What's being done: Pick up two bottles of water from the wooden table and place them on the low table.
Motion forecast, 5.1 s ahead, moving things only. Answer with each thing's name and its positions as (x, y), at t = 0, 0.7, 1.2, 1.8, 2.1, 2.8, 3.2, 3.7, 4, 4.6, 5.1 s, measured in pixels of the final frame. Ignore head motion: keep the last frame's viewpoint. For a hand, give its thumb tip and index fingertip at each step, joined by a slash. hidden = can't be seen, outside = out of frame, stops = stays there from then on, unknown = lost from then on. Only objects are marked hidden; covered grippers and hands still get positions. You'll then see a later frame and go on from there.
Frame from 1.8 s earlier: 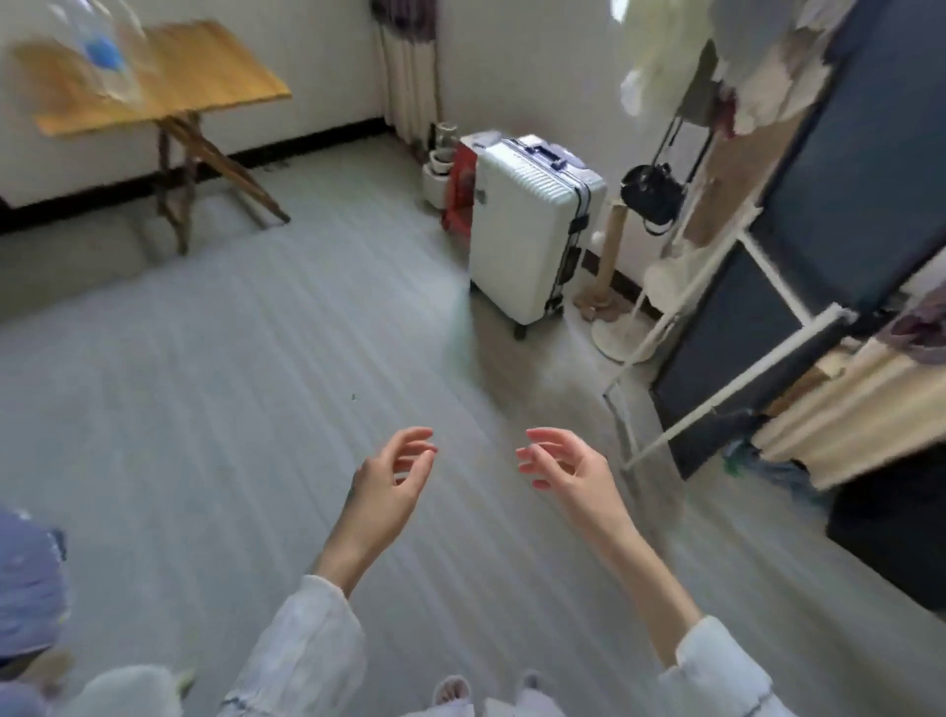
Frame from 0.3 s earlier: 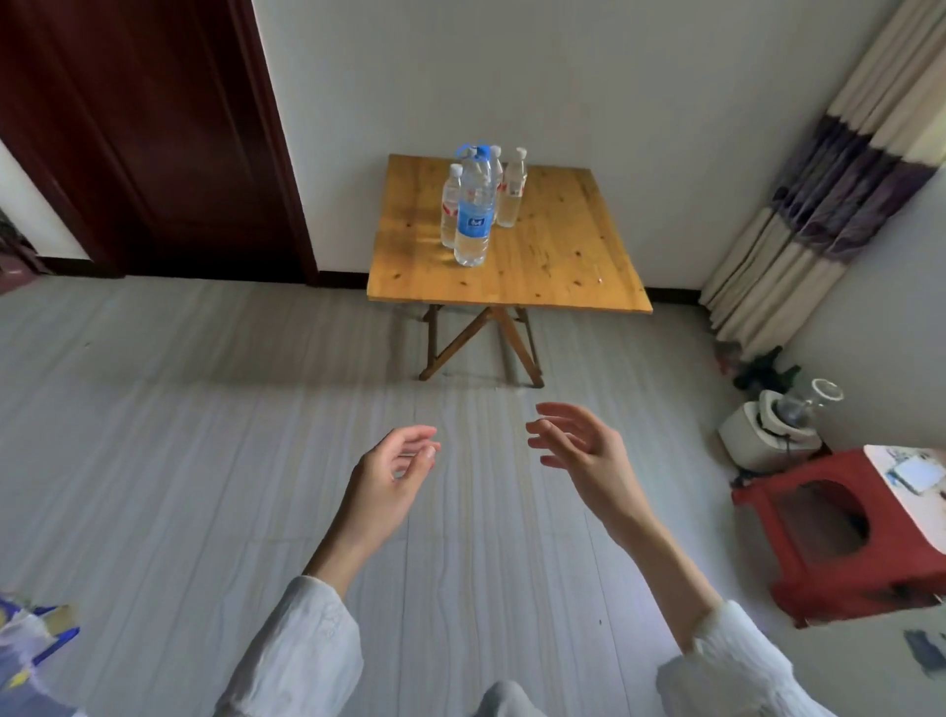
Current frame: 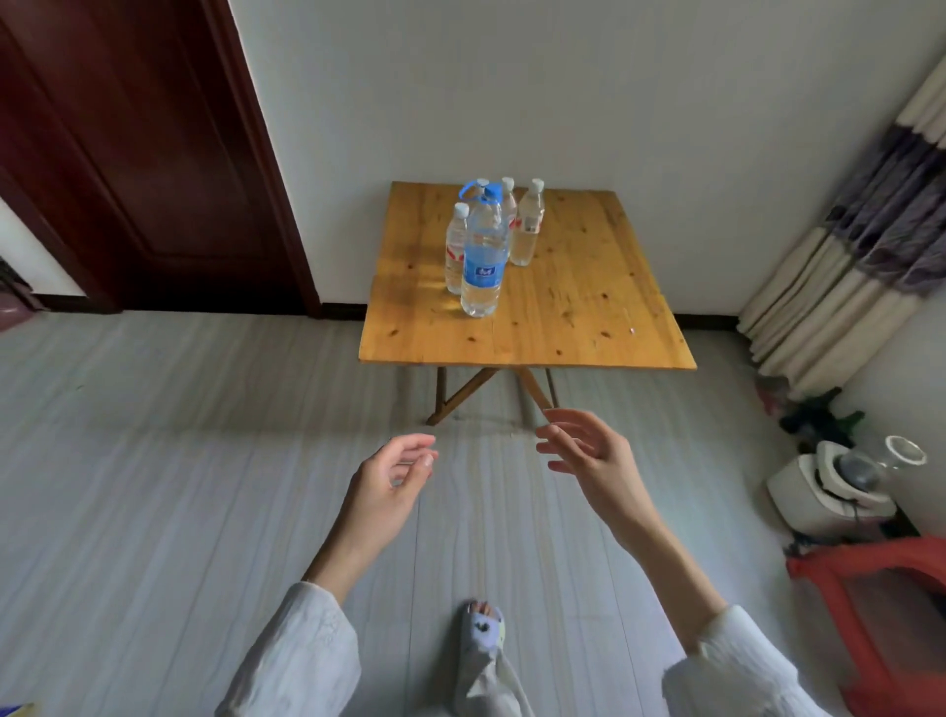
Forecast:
small water bottle with white cap and red label: (457, 250) (457, 250) (457, 250) (452, 237) (444, 220) (570, 87) (801, 299) hidden hidden hidden hidden
small water bottle with white cap and red label: hidden (477, 201) (477, 201) (473, 200) (474, 198) (631, 114) (892, 407) hidden hidden hidden hidden
left hand: (427, 456)/(437, 440) (435, 198)/(440, 193) (463, 220)/(461, 209) (456, 211)/(452, 206) (450, 193)/(446, 188) (596, 47)/(596, 38) (911, 243)/(934, 240) unknown
right hand: (546, 426)/(541, 414) (533, 188)/(529, 186) (489, 180)/(491, 171) (474, 199)/(480, 190) (478, 193)/(488, 188) (655, 87)/(681, 75) outside unknown

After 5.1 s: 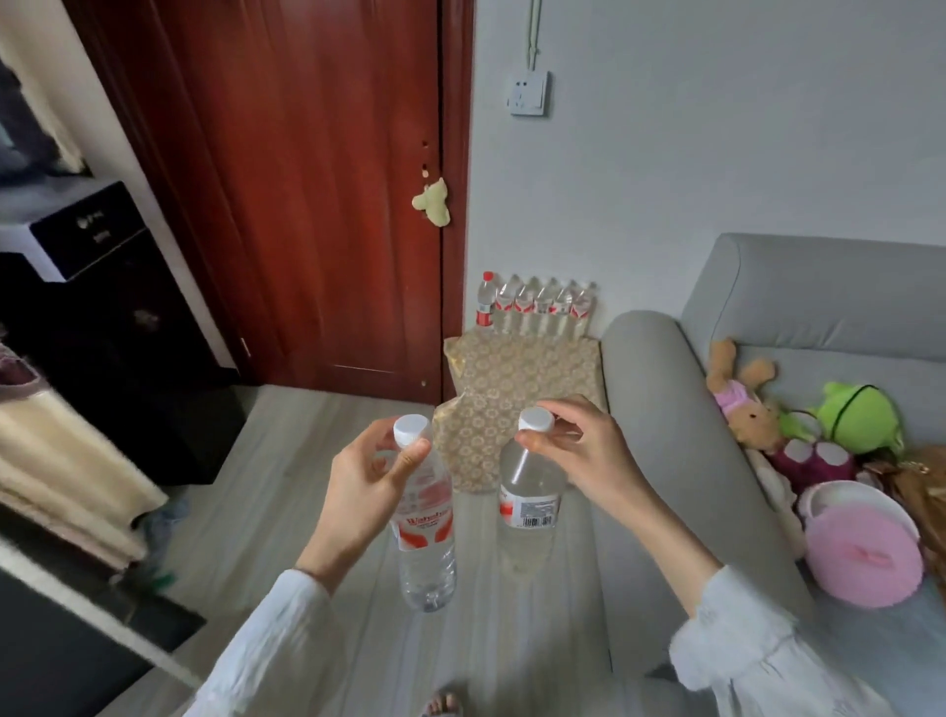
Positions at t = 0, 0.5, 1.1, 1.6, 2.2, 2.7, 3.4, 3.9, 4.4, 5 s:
small water bottle with white cap and red label: (423, 517) (459, 299) (484, 257) (486, 278) (489, 278) (492, 263) hidden hidden hidden hidden
small water bottle with white cap and red label: (529, 497) (514, 303) (518, 271) (505, 289) (504, 286) (507, 262) hidden hidden hidden hidden
left hand: (429, 436)/(428, 429) (466, 270)/(458, 271) (482, 264)/(479, 259) (487, 293)/(487, 287) (490, 292)/(487, 287) (471, 285)/(463, 282) (426, 451)/(411, 448) outside unknown
right hand: (516, 436)/(522, 408) (512, 275)/(517, 264) (513, 267)/(519, 261) (503, 291)/(508, 288) (501, 290)/(507, 287) (502, 268)/(502, 270) (402, 385)/(394, 388) outside unknown

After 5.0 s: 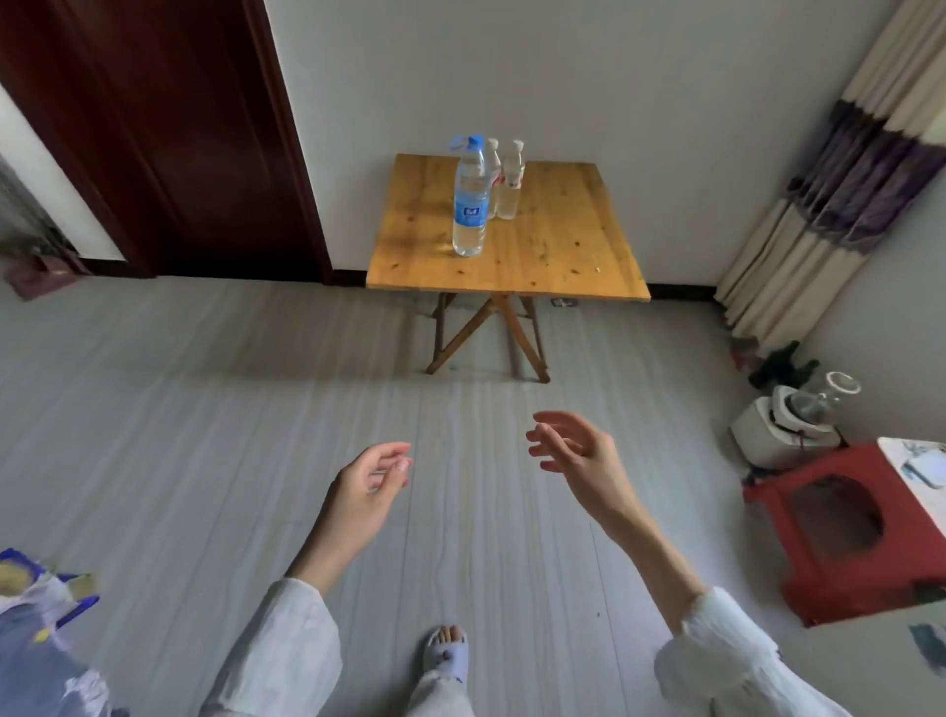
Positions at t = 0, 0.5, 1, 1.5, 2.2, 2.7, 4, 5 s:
small water bottle with white cap and red label: (491, 177) (491, 177) (491, 177) (491, 177) (490, 174) (561, 86) outside hidden
small water bottle with white cap and red label: (510, 180) (510, 180) (510, 180) (510, 180) (514, 176) (588, 101) outside hidden
left hand: (401, 461)/(412, 447) (461, 254)/(469, 245) (496, 105)/(503, 89) (481, 134)/(480, 129) (494, 154)/(495, 149) (574, 56)/(580, 50) unknown
right hand: (535, 424)/(528, 416) (538, 223)/(535, 222) (546, 120)/(544, 119) (522, 134)/(530, 128) (515, 151)/(523, 151) (597, 67)/(605, 66) unknown

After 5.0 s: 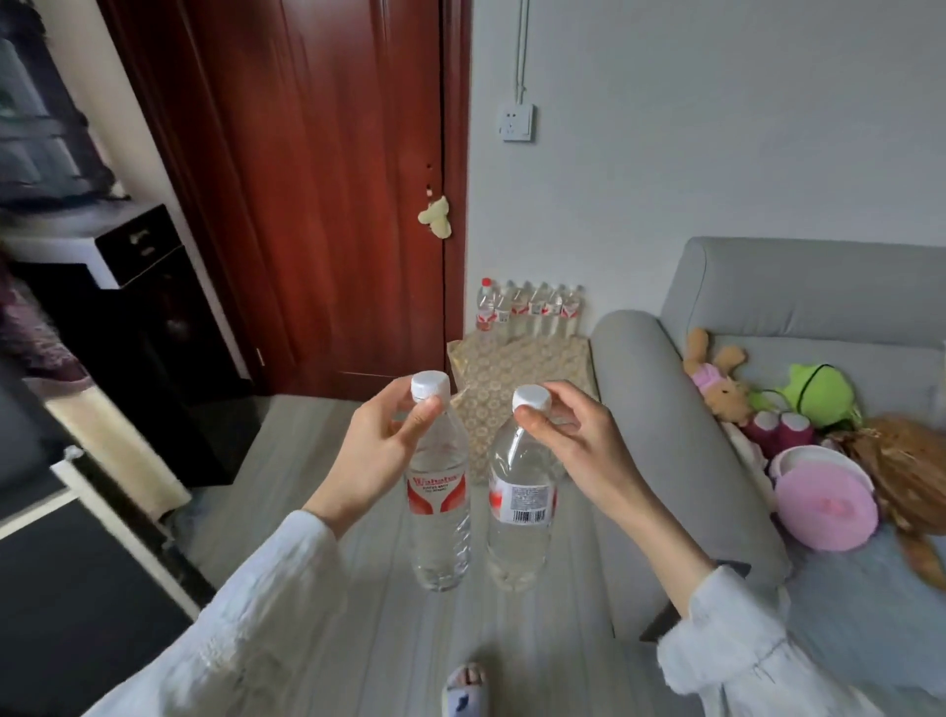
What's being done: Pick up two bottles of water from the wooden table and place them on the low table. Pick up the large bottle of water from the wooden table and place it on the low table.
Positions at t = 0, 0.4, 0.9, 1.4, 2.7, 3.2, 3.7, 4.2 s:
small water bottle with white cap and red label: (436, 485) (499, 310) (518, 261) (521, 281) (522, 306) (521, 307) (521, 307) hidden
small water bottle with white cap and red label: (522, 491) (541, 303) (552, 262) (541, 288) (538, 312) (539, 312) (539, 312) hidden
left hand: (442, 394)/(448, 385) (506, 253)/(508, 255) (525, 226)/(522, 230) (525, 269)/(523, 264) (521, 300)/(523, 293) (513, 296)/(506, 295) (459, 314)/(453, 313) (434, 524)/(420, 522)
right hand: (514, 410)/(516, 401) (539, 247)/(540, 243) (547, 231)/(550, 220) (538, 266)/(541, 263) (535, 297)/(539, 294) (531, 280)/(530, 278) (473, 299)/(469, 301) (403, 445)/(399, 457)

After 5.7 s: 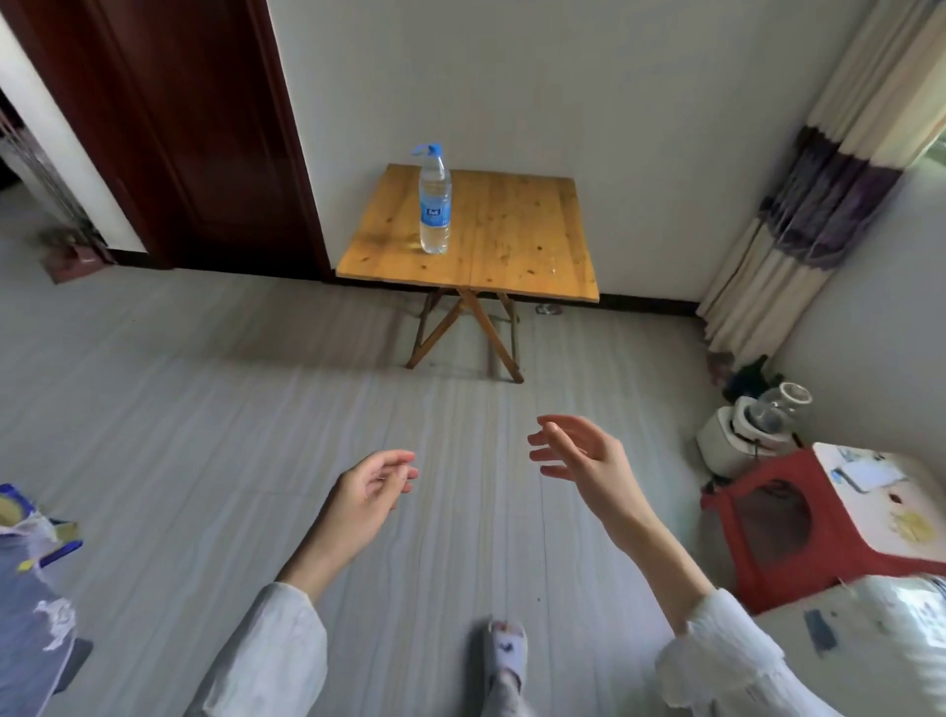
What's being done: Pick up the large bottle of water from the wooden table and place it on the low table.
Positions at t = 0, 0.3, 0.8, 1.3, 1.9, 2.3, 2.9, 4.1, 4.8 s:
large water bottle with blue cap and handle: (435, 203) (435, 203) (435, 203) (435, 203) (437, 194) (437, 199) (443, 208) (616, 335) outside
left hand: (404, 468)/(416, 457) (427, 301)/(437, 291) (415, 220)/(421, 213) (423, 191)/(413, 183) (435, 175)/(426, 168) (434, 174)/(427, 168) (439, 184)/(435, 178) (608, 293)/(672, 276) unknown
right hand: (546, 422)/(534, 422) (523, 263)/(515, 264) (478, 199)/(476, 197) (451, 197)/(459, 193) (442, 189)/(448, 185) (438, 194)/(447, 189) (444, 196)/(455, 196) (607, 312)/(645, 336) unknown

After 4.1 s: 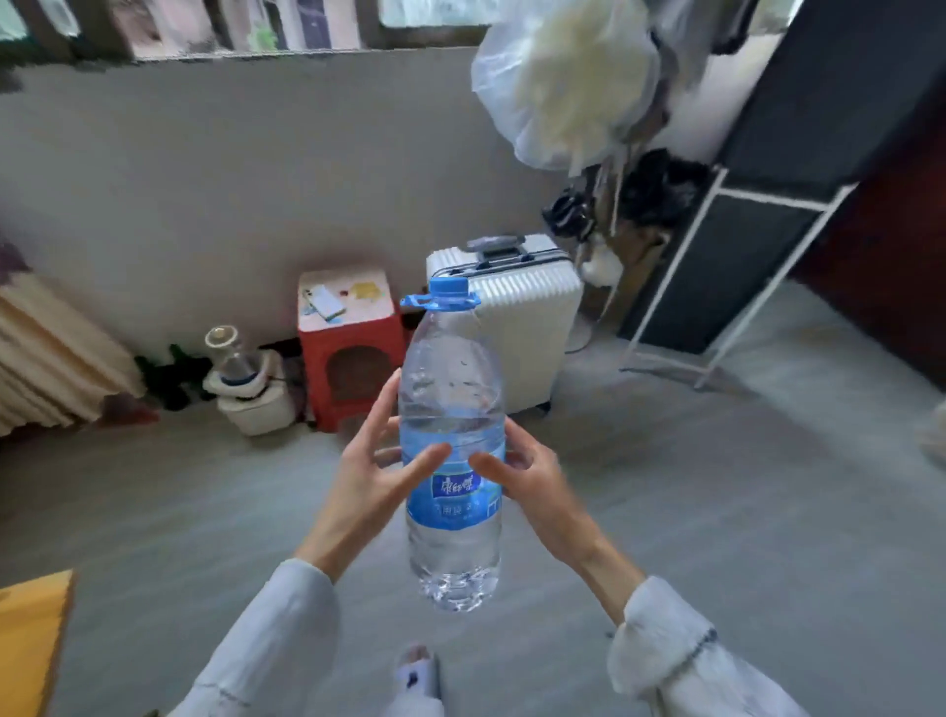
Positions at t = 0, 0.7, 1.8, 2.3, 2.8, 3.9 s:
large water bottle with blue cap and handle: (452, 451) (918, 298) outside outside outside outside
left hand: (447, 452)/(403, 364) outside outside outside outside outside
right hand: (462, 456)/(467, 409) (943, 293)/outside outside outside outside outside

